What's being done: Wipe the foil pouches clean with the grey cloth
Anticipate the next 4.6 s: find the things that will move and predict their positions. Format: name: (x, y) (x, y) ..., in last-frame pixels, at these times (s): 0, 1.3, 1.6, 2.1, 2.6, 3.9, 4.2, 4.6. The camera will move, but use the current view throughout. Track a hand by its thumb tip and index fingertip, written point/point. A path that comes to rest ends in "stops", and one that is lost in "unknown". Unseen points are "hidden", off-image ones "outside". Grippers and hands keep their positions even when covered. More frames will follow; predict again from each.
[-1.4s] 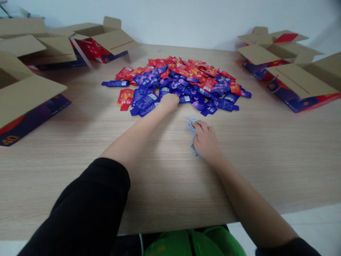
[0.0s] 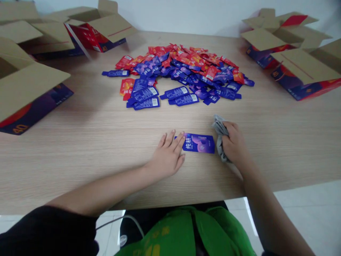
grey cloth: (220, 135) (177, 125) (202, 130) (202, 135) (193, 132) (210, 140) (186, 136) (192, 135)
purple foil pouch: (198, 143) (208, 138) (194, 140) (195, 143) (189, 145) (196, 144) (184, 147) (188, 146)
left hand: (184, 154)/(185, 137) (182, 153)/(181, 141) (182, 152)/(183, 138) (191, 166)/(182, 143) (191, 167)/(181, 143) (188, 163)/(180, 142) stops
right hand: (223, 136)/(216, 123) (182, 136)/(175, 124) (205, 137)/(201, 123) (206, 141)/(198, 122) (199, 141)/(194, 127) (213, 147)/(208, 134) (193, 143)/(186, 129) (199, 146)/(191, 132)

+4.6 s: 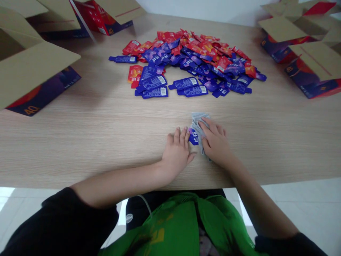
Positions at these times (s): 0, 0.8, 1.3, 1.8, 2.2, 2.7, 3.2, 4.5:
grey cloth: (199, 127) (185, 120) (216, 129) (181, 123) (215, 126) (186, 123) (216, 126) (195, 119)
purple foil pouch: (194, 137) (216, 135) (203, 136) (214, 135) (204, 135) (216, 134) (203, 136) (193, 135)
right hand: (205, 137)/(199, 123) (193, 134)/(185, 120) (219, 137)/(213, 123) (191, 133)/(181, 122) (217, 135)/(214, 122) (195, 130)/(186, 116) (221, 133)/(214, 120) (201, 128)/(194, 114)

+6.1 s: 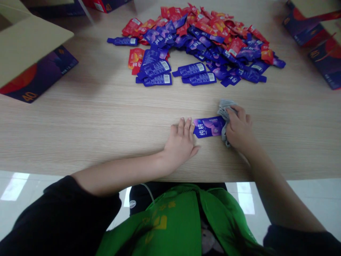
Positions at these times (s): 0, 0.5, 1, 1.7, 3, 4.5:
grey cloth: (225, 116) (187, 113) (222, 118) (197, 111) (228, 114) (221, 119)
purple foil pouch: (208, 127) (222, 126) (208, 128) (197, 128) (209, 127) (207, 126)
left hand: (198, 146)/(192, 124) (199, 146)/(191, 126) (198, 146)/(193, 125) (198, 145)/(193, 125) (198, 145)/(194, 125) (200, 136)/(192, 120)
right hand: (229, 122)/(224, 109) (192, 122)/(185, 112) (225, 125)/(221, 111) (203, 122)/(198, 107) (231, 115)/(222, 103) (227, 123)/(220, 111)

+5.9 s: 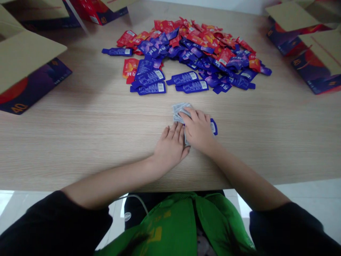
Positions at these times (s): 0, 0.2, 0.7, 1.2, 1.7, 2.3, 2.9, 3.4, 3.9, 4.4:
grey cloth: (181, 115) (198, 113) (214, 119) (231, 112) (192, 117) (200, 118) (215, 124) (187, 119) (217, 113) (202, 117)
purple foil pouch: (214, 127) (194, 130) (200, 128) (201, 129) (190, 131) (195, 131) (201, 131) (190, 132) (202, 130) (197, 131)
right hand: (185, 125)/(177, 115) (202, 125)/(198, 112) (218, 120)/(209, 109) (233, 111)/(223, 99) (194, 126)/(191, 112) (205, 128)/(198, 112) (218, 130)/(214, 116) (194, 129)/(187, 117) (217, 119)/(209, 104) (207, 127)/(202, 113)

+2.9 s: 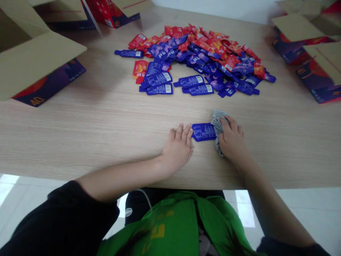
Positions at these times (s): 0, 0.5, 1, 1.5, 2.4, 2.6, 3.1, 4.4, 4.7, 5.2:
grey cloth: (218, 127) (192, 120) (221, 115) (207, 118) (211, 120) (224, 123) (194, 120) (206, 121) (224, 129) (198, 121)
purple foil pouch: (205, 132) (194, 132) (206, 131) (201, 132) (203, 132) (207, 131) (195, 133) (201, 133) (207, 133) (197, 134)
right hand: (222, 132)/(219, 119) (198, 130)/(192, 118) (222, 122)/(214, 107) (211, 128)/(207, 115) (213, 128)/(210, 114) (227, 128)/(223, 114) (199, 131)/(194, 117) (210, 132)/(206, 119) (228, 131)/(222, 118) (203, 131)/(197, 118)

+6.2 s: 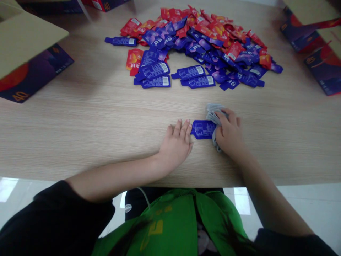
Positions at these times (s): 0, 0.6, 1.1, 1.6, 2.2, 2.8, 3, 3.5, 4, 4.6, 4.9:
grey cloth: (215, 120) (188, 117) (221, 123) (189, 115) (224, 121) (201, 117) (220, 122) (196, 114) (219, 122) (191, 114) (216, 119)
purple foil pouch: (205, 129) (221, 129) (206, 129) (222, 129) (206, 129) (197, 130) (206, 129) (193, 128) (205, 129) (224, 128) (205, 128)
right hand: (218, 127)/(212, 113) (194, 126)/(186, 116) (222, 129)/(220, 115) (199, 122)/(192, 109) (229, 124)/(224, 112) (207, 128)/(201, 113) (222, 129)/(219, 114) (204, 120)/(196, 106) (221, 127)/(218, 112) (197, 124)/(190, 112) (219, 125)/(215, 111)

